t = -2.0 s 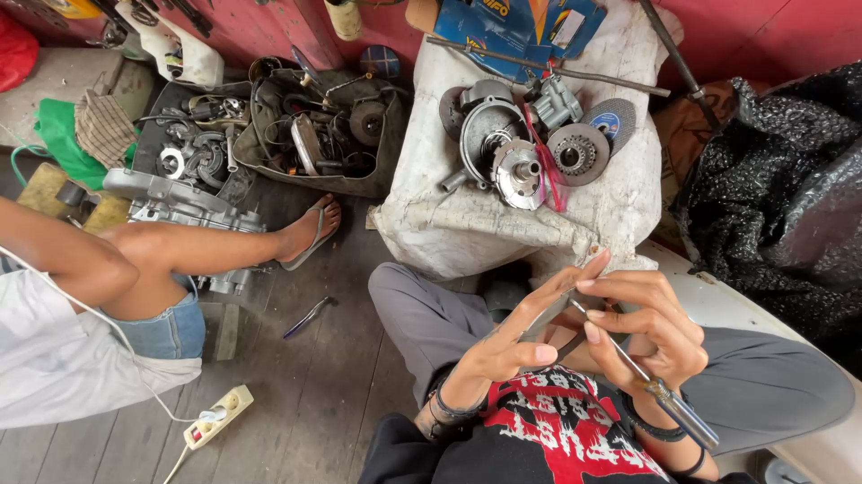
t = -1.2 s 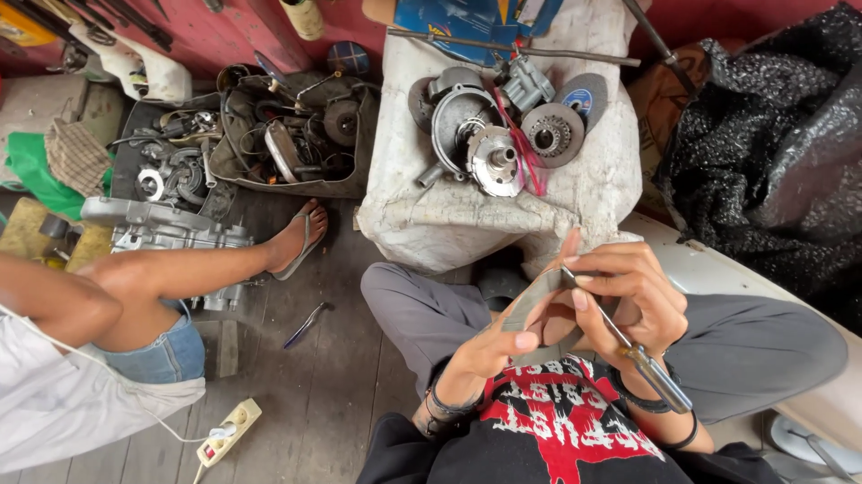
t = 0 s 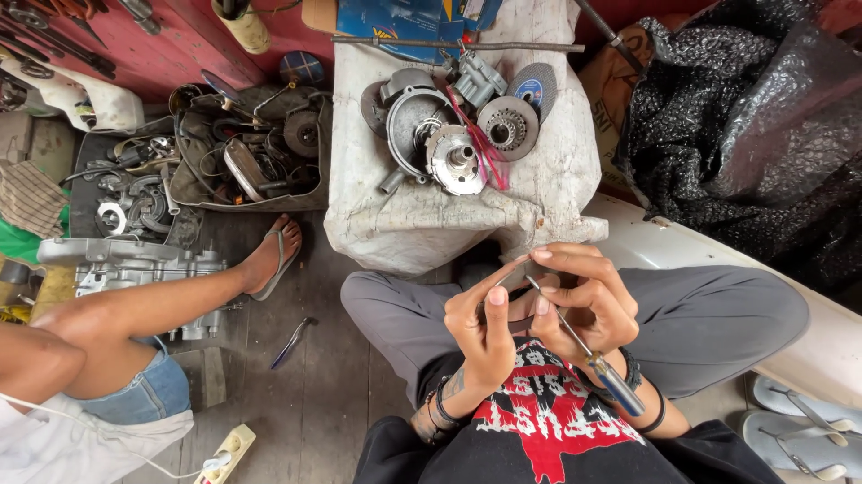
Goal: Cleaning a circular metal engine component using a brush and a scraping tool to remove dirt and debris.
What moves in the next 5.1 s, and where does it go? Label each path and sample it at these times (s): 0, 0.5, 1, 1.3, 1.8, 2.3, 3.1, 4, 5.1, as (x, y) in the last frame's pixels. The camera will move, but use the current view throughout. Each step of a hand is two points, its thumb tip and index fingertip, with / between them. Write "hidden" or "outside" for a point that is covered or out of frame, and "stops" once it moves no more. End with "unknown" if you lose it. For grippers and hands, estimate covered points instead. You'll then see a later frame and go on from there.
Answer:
grey ring-shaped clutch plate: (523, 296) (529, 290) (536, 285) (538, 281) (535, 282) (538, 284) (550, 276) (531, 262) (519, 266)
blue-handled screwdriver: (590, 354) (591, 342) (598, 338) (599, 333) (603, 340) (606, 350) (610, 326) (583, 387) (591, 377)
left hand: (493, 286)/(524, 266) (508, 282)/(526, 258) (516, 282)/(535, 255) (518, 278)/(533, 249) (518, 277)/(536, 250) (508, 273)/(541, 256) (511, 261)/(559, 233) (475, 276)/(516, 224) (483, 295)/(517, 250)
right hand: (538, 290)/(543, 293) (540, 286)/(557, 289) (548, 283)/(560, 285) (548, 277)/(561, 278) (550, 284)/(562, 287) (553, 283)/(554, 283) (560, 259)/(562, 256) (519, 334)/(522, 335) (523, 330)/(531, 334)

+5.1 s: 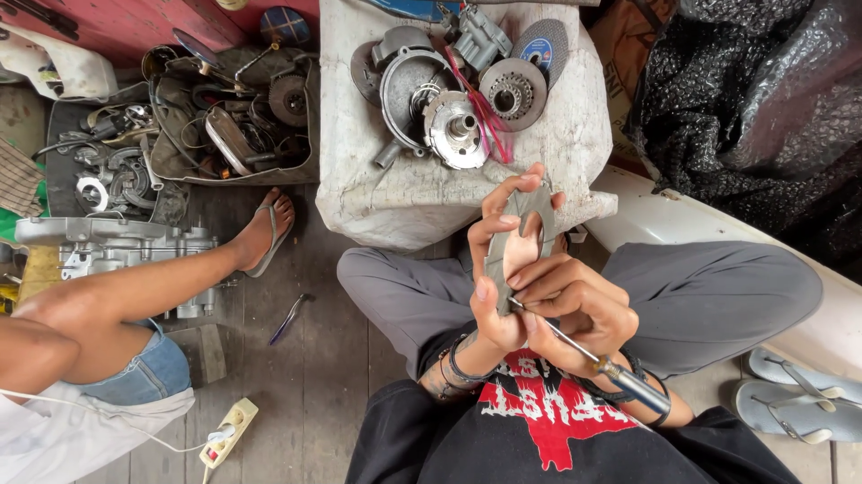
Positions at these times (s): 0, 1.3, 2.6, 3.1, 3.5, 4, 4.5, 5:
grey ring-shaped clutch plate: (520, 245) (513, 243) (506, 252) (510, 255) (509, 259) (514, 255) (520, 245) (519, 240)
blue-handled screwdriver: (595, 360) (594, 344) (592, 347) (598, 350) (598, 361) (598, 356) (626, 331) (599, 356)
left hand: (481, 277)/(517, 228) (496, 277)/(524, 228) (496, 283)/(523, 240) (497, 284)/(528, 242) (494, 292)/(524, 248) (493, 294)/(530, 246) (469, 264)/(518, 206) (470, 268)/(525, 170)
right hand: (523, 312)/(531, 315) (515, 312)/(535, 319) (512, 319)/(529, 324) (513, 322)/(535, 328) (513, 330)/(534, 334) (519, 313)/(529, 317) (558, 286)/(558, 285) (525, 300)/(532, 301)

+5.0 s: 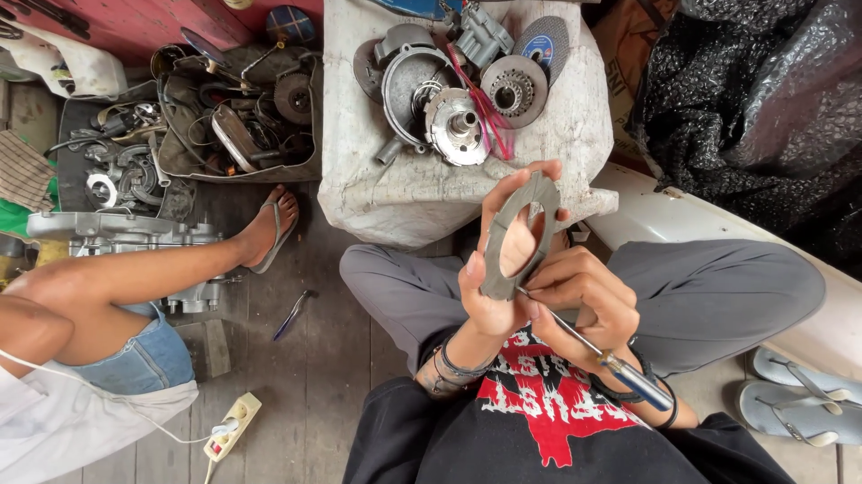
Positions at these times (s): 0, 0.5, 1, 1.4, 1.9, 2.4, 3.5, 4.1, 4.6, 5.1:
grey ring-shaped clutch plate: (520, 237) (504, 235) (498, 235) (492, 233) (486, 234) (483, 235) (485, 237) (492, 235) (494, 239) (533, 238)
blue-handled screwdriver: (601, 354) (585, 361) (584, 354) (578, 350) (572, 347) (568, 347) (570, 352) (577, 348) (576, 355) (644, 323)
left hand: (471, 264)/(526, 167) (456, 262)/(501, 173) (448, 259)/(495, 174) (442, 256)/(485, 174) (444, 255)/(481, 174) (443, 256)/(477, 175) (445, 258)/(479, 176) (450, 256)/(491, 174) (453, 261)/(493, 179) (480, 191)/(570, 157)
right hand: (526, 297)/(533, 299) (508, 303)/(519, 308) (507, 300)/(517, 307) (504, 295)/(511, 303) (502, 305)/(516, 306) (499, 303)/(511, 303) (500, 308)/(510, 308) (503, 305)/(515, 305) (504, 312)/(516, 310) (585, 261)/(586, 257)

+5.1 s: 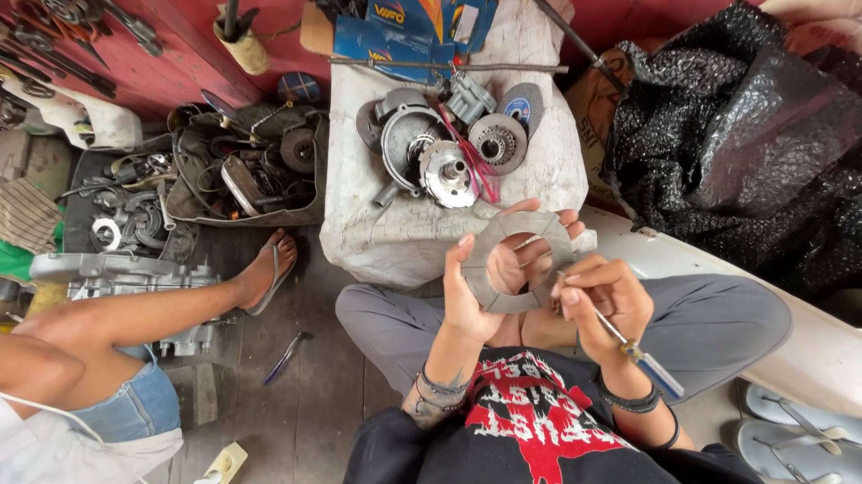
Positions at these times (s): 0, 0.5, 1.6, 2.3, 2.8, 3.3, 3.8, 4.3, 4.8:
grey ring-shaped clutch plate: (519, 262) (535, 273) (497, 258) (495, 259) (489, 260) (485, 260) (485, 258) (480, 258) (478, 261)
blue-handled screwdriver: (624, 343) (629, 363) (581, 357) (588, 347) (580, 357) (575, 356) (574, 351) (569, 353) (569, 361)
left hand: (471, 220)/(549, 192) (488, 230)/(559, 208) (449, 294)/(511, 187) (444, 293)/(509, 188) (445, 296)/(499, 187) (445, 301)/(495, 188) (447, 293)/(495, 186) (443, 294)/(502, 201) (444, 301)/(488, 191)
right hand: (567, 286)/(568, 283) (584, 343)/(562, 308) (523, 324)/(512, 316) (529, 319)/(523, 315) (523, 324)/(519, 331) (523, 319)/(519, 329) (525, 312)/(522, 325) (518, 315)/(518, 329) (517, 323)/(514, 335)

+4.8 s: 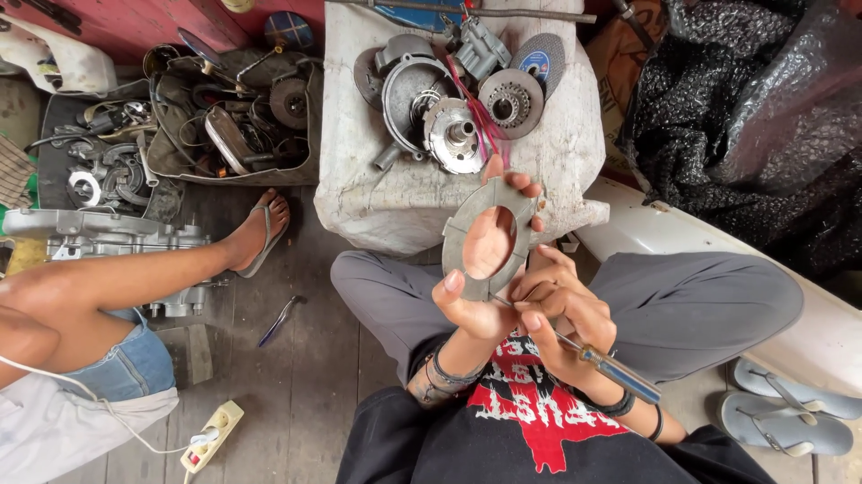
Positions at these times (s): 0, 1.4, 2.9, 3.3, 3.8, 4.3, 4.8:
grey ring-shaped clutch plate: (489, 241) (495, 245) (490, 243) (488, 241) (491, 243) (501, 230) (513, 241)
blue-handled screwdriver: (580, 350) (587, 361) (586, 352) (587, 341) (584, 348) (633, 314) (614, 288)
left hand: (451, 284)/(503, 162) (453, 276)/(504, 163) (448, 273)/(499, 162) (445, 277)/(492, 157) (444, 270)/(502, 162) (437, 225)/(511, 189) (477, 227)/(560, 183)
right hand: (527, 308)/(522, 319) (530, 326)/(534, 334) (524, 320)/(539, 335) (525, 304)/(539, 321) (524, 322)/(533, 334) (620, 275)/(568, 268) (566, 249)/(550, 258)

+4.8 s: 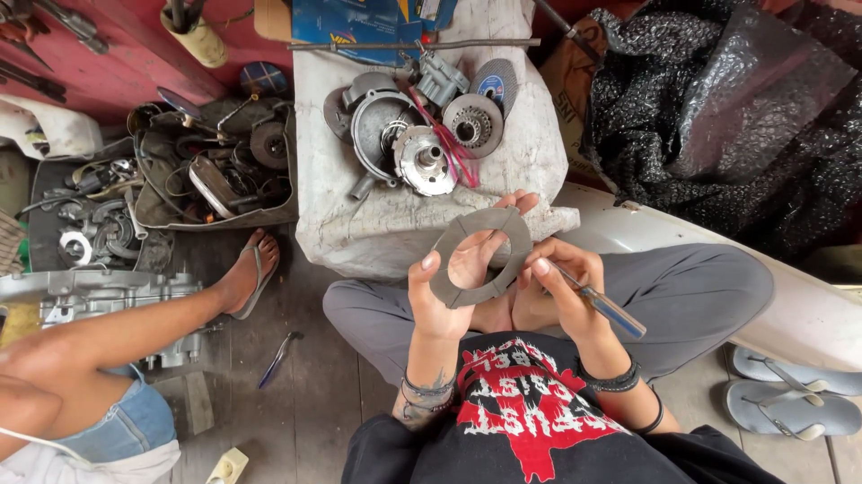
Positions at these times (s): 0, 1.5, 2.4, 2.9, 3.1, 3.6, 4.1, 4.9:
grey ring-shaped clutch plate: (480, 257) (483, 253) (380, 271) (395, 266) (401, 262) (412, 261) (393, 261) (405, 283)
blue-handled screwdriver: (583, 290) (563, 307) hidden hidden hidden hidden hidden (450, 174)
red toothbrush: (443, 136) (443, 136) (443, 136) (443, 136) (443, 136) (443, 136) (435, 142) (468, 141)
left hand: (437, 249)/(512, 198) (460, 307)/(444, 182) (340, 290)/(350, 212) (356, 280)/(370, 205) (363, 277)/(378, 201) (370, 270)/(388, 202) (339, 267)/(358, 218) (357, 284)/(377, 231)
right hand: (533, 259)/(521, 269) (517, 277)/(504, 271) (447, 161)/(457, 166) (452, 153)/(449, 137) (453, 151)/(449, 136) (468, 140)/(463, 117) (459, 169)/(457, 162) (497, 149)/(502, 140)

